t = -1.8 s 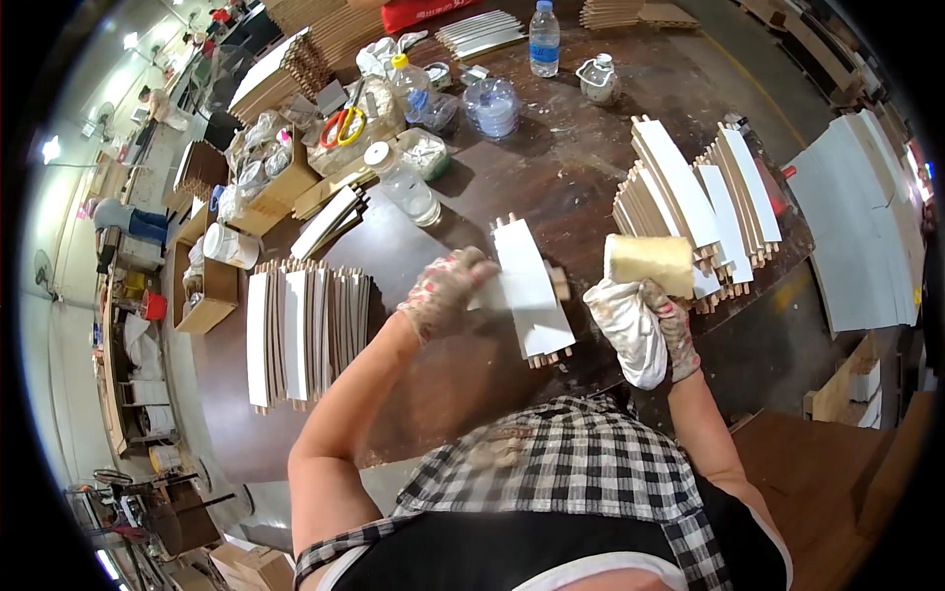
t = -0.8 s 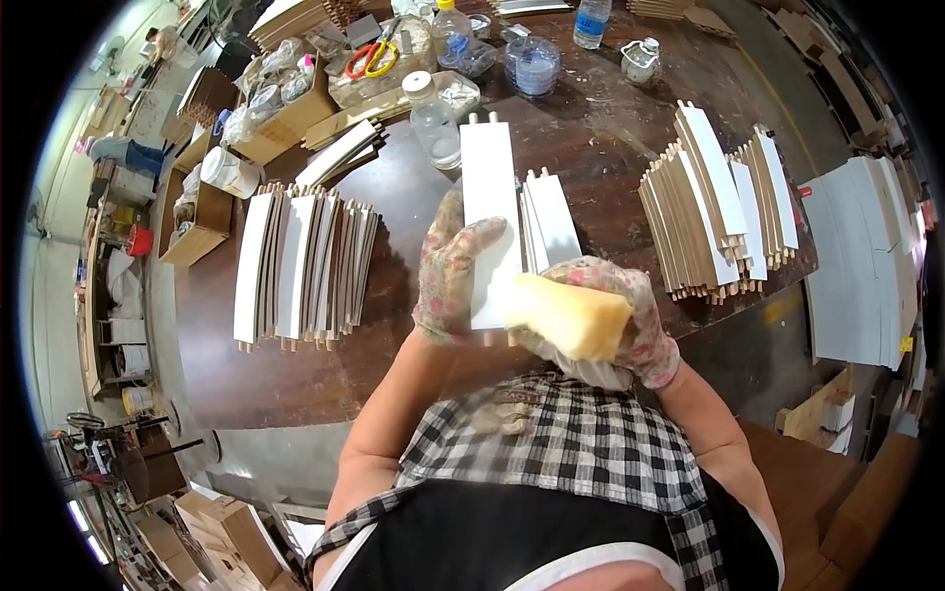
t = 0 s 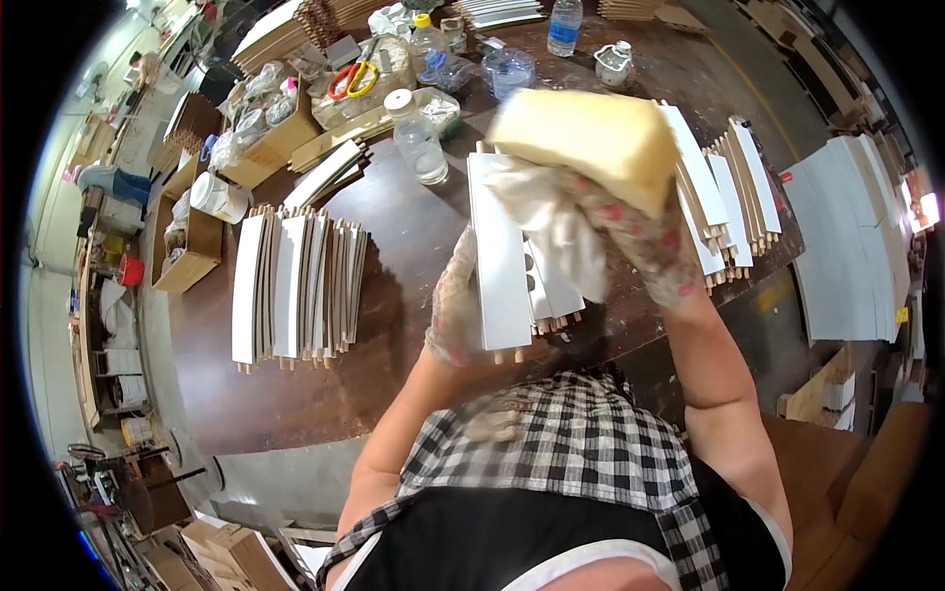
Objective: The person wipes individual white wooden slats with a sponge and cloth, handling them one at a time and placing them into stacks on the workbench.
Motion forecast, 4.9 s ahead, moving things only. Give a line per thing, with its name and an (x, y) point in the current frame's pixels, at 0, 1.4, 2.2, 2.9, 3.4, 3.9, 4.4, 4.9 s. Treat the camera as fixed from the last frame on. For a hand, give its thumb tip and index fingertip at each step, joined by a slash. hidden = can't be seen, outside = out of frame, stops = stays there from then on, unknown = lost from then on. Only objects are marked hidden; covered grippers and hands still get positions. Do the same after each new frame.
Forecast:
yellow sponge: (585, 142) (480, 266) (622, 178) (549, 210) (539, 304) (545, 332) (554, 310) (547, 321)
white cloth: (552, 222) (476, 222) (591, 260) (565, 279) (568, 353) (576, 375) (587, 360) (559, 371)
white wooden slat: (501, 251) (503, 219) (447, 251) (476, 276) (463, 260) (437, 235) stops
left hand: (466, 234)/(503, 223) (480, 270)/(501, 242) (405, 217)/(457, 197) (469, 252)/(481, 228) (462, 241)/(458, 207) (424, 206)/(430, 189) (409, 205)/(410, 177) (410, 208)/(416, 186)
right hand: (633, 188)/(580, 136) (488, 282)/(493, 230) (628, 213)/(616, 187) (579, 242)/(560, 196) (573, 316)/(541, 276) (576, 343)/(545, 304) (547, 342)/(535, 290) (546, 350)/(535, 290)

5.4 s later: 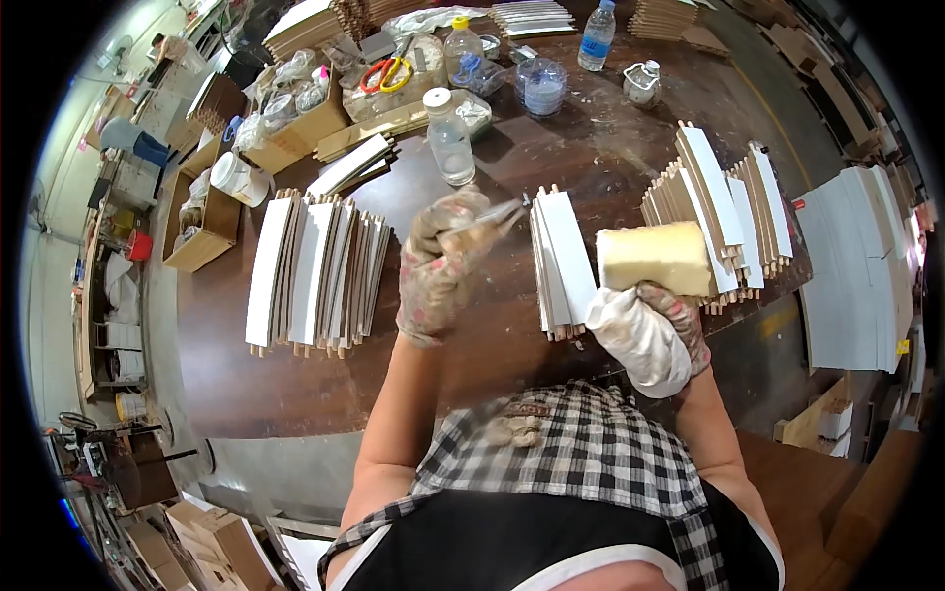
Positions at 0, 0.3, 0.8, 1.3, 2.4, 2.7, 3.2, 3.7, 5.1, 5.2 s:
yellow sponge: (653, 259) (658, 257) (639, 253) (594, 316) (592, 241) (588, 271) (619, 189) (656, 108) (622, 240) (626, 240)
white cloth: (638, 340) (643, 336) (624, 337) (603, 364) (601, 308) (593, 331) (580, 251) (633, 166) (601, 307) (604, 306)
white wooden slat: (480, 229) (498, 238) (528, 253) (519, 242) (524, 243) (508, 223) (526, 228) (558, 275) (339, 240) (326, 243)
left hand: (478, 243)/(471, 208) (495, 272)/(513, 264) (504, 273)/(502, 237) (532, 265)/(522, 212) (512, 266)/(513, 228) (502, 230)/(505, 197) (498, 234)/(508, 203) (542, 275)/(564, 260) (321, 283)/(322, 240) (310, 280)/(315, 241)
right hand: (637, 289)/(629, 276) (651, 281)/(636, 274) (630, 290)/(615, 281) (598, 338)/(588, 284) (615, 281)/(593, 232) (607, 303)/(579, 263) (588, 220)/(570, 229) (626, 135)/(652, 85) (608, 264)/(595, 245) (606, 269)/(596, 251)

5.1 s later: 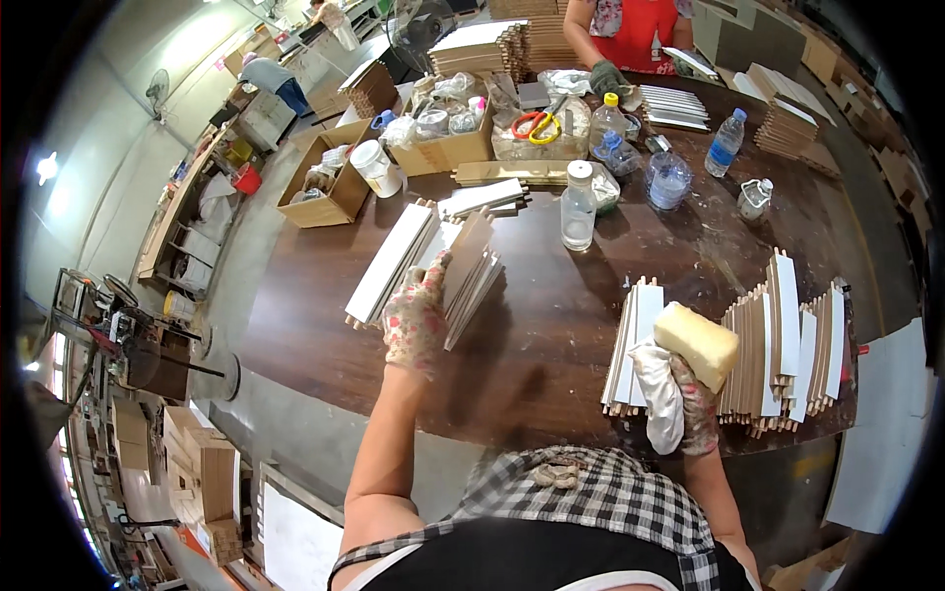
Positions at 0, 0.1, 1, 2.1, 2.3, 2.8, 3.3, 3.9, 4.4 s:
yellow sponge: (695, 343) (699, 344) (709, 304) (691, 332) (716, 302) (648, 381) (709, 334) (747, 367) (707, 368)
white cloth: (659, 396) (661, 396) (662, 362) (620, 290) (638, 320) (617, 412) (649, 386) (712, 403) (686, 411)
white wooden slat: (461, 262) (447, 260) (426, 271) stops
left hand: (432, 291)/(446, 256) (422, 285)/(439, 254) (607, 354)/(607, 316) (619, 301)/(636, 281) (632, 326)/(658, 306) (617, 414)/(664, 364) (645, 404)/(647, 364) (644, 351)/(631, 317) (640, 355)/(612, 287)
right hand: (677, 361)/(671, 341) (673, 364)/(670, 346) (678, 333)/(667, 310) (660, 345)/(710, 319) (689, 325)/(702, 294) (607, 410)/(652, 345) (676, 358)/(678, 342) (735, 385)/(749, 368) (730, 386)/(700, 370)

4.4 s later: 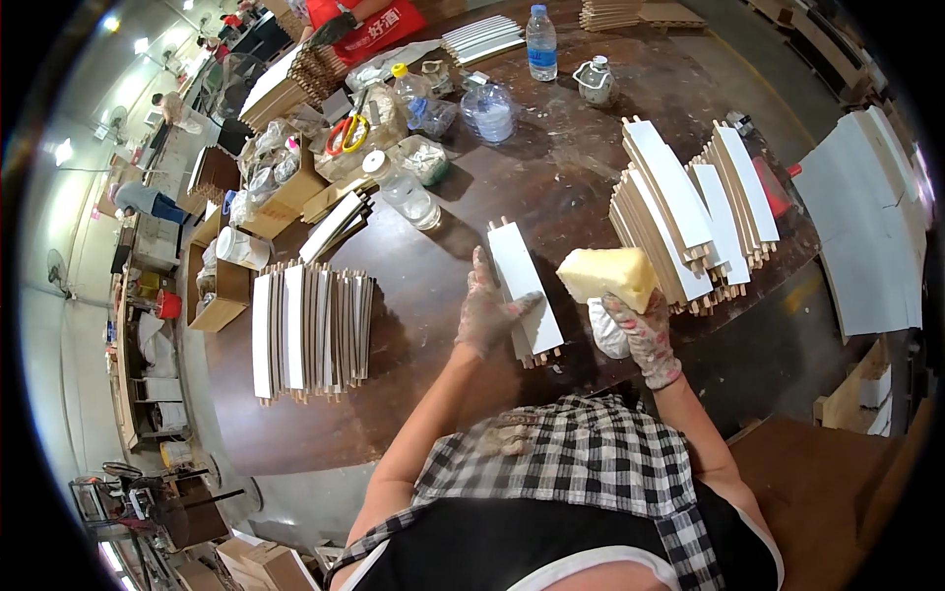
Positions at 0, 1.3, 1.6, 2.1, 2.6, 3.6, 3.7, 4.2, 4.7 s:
yellow sponge: (607, 276) (571, 201) (552, 110) (468, 252) (554, 141) (554, 250) (555, 217) (515, 340) (578, 211)
white cloth: (607, 328) (564, 257) (541, 183) (460, 299) (540, 214) (578, 323) (569, 296) (540, 392) (583, 295)
white wooden slat: (526, 288) (492, 367) (422, 371) (436, 360) (378, 401) (408, 378) (430, 362) (392, 315) (379, 356)
left hand: (531, 297)/(470, 247) (510, 282)/(548, 267) (462, 313)/(498, 298) (471, 298)/(503, 285) (430, 338)/(463, 301) (461, 349)/(470, 306) (471, 340)/(472, 296) (415, 286)/(453, 271) (409, 297)/(433, 262)
right hand: (641, 282)/(603, 281) (620, 227)/(580, 210) (548, 156)/(551, 123) (454, 319)/(449, 260) (555, 200)/(561, 160) (552, 285)/(565, 231) (552, 266)/(566, 220) (524, 371)/(514, 325) (558, 282)/(567, 254)

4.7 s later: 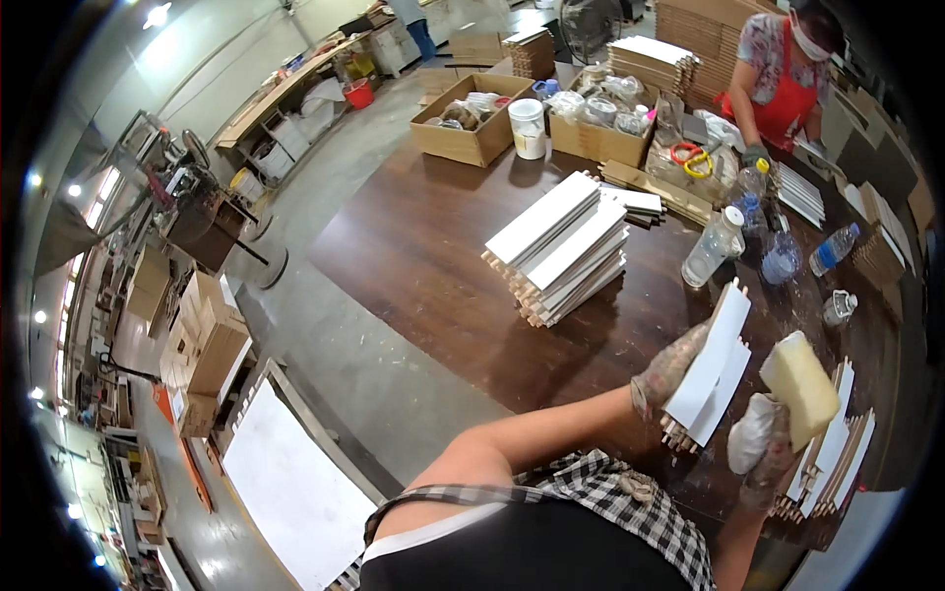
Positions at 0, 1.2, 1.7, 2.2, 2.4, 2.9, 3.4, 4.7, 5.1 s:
yellow sponge: (800, 386) (773, 409) (775, 421) (769, 410) (763, 421) (728, 439) (794, 361) (748, 331) (706, 268)
white cloth: (752, 434) (732, 459) (736, 469) (732, 461) (725, 474) (715, 482) (765, 417) (716, 381) (674, 327)
white wooden slat: (710, 356) (702, 352) (684, 361) (684, 349) (711, 349) (716, 369) (719, 388) (681, 410) (626, 405)
left hand: (703, 328)/(728, 324) (694, 353)/(694, 337) (654, 363)/(673, 356) (659, 348)/(665, 321) (691, 364)/(673, 287) (705, 363)/(709, 333) (711, 382)/(711, 362) (697, 349)/(718, 345) (627, 357)/(641, 336)
right hand: (755, 413)/(764, 401) (757, 437)/(742, 437) (722, 457)/(737, 450) (759, 431)/(741, 439) (762, 449)/(750, 436) (720, 464)/(736, 423) (780, 383)/(795, 366) (767, 375)/(762, 345) (692, 320)/(681, 295)

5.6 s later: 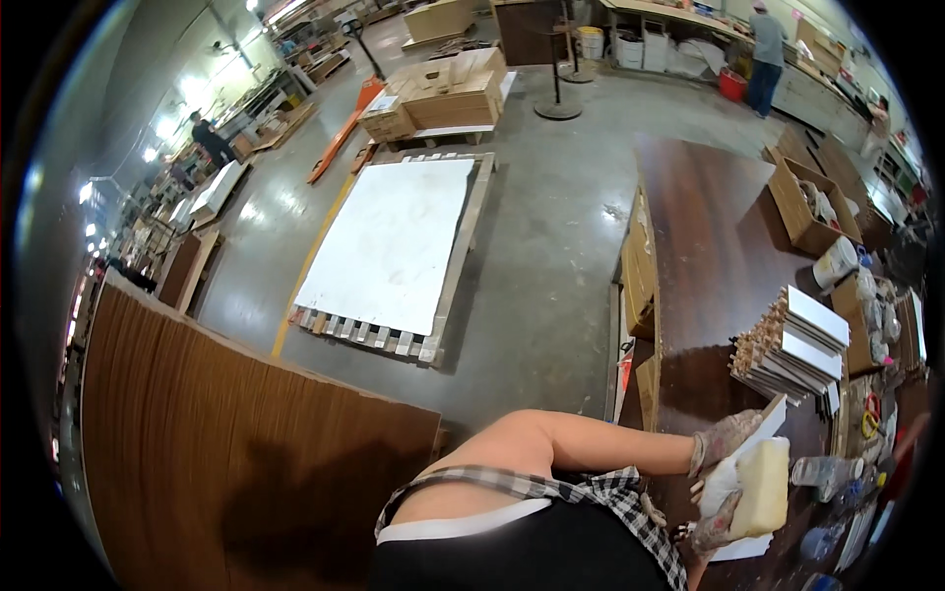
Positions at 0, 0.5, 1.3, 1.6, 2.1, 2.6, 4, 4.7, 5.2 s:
yellow sponge: (760, 486) (768, 562) (737, 587) (744, 577) (745, 583) (751, 577) outside outside outside
white cloth: (719, 489) (715, 563) (700, 578) (706, 572) (708, 569) (728, 556) (721, 561) (657, 586) (653, 580)
white wooden slat: (749, 443) (766, 443) (827, 358) (824, 364) (812, 341) stops
white wooden slat: (741, 548) (741, 548) (741, 548) (741, 548) (741, 548) (741, 548) (741, 548) (741, 548) (734, 526)
left hand: (762, 417)/(767, 425) (771, 444)/(799, 408) (827, 344)/(849, 353) (805, 373)/(838, 356) (800, 458)/(818, 448) (736, 566)/(755, 552) (752, 545)/(761, 546) (715, 558)/(770, 541) (724, 531)/(757, 506)
right hand: (752, 488)/(755, 471) (739, 584)/(748, 565) outside/(726, 576) (724, 590)/(730, 566) outside/(730, 569) outside/(738, 587) (740, 579)/(745, 573) outside outside/(685, 586)

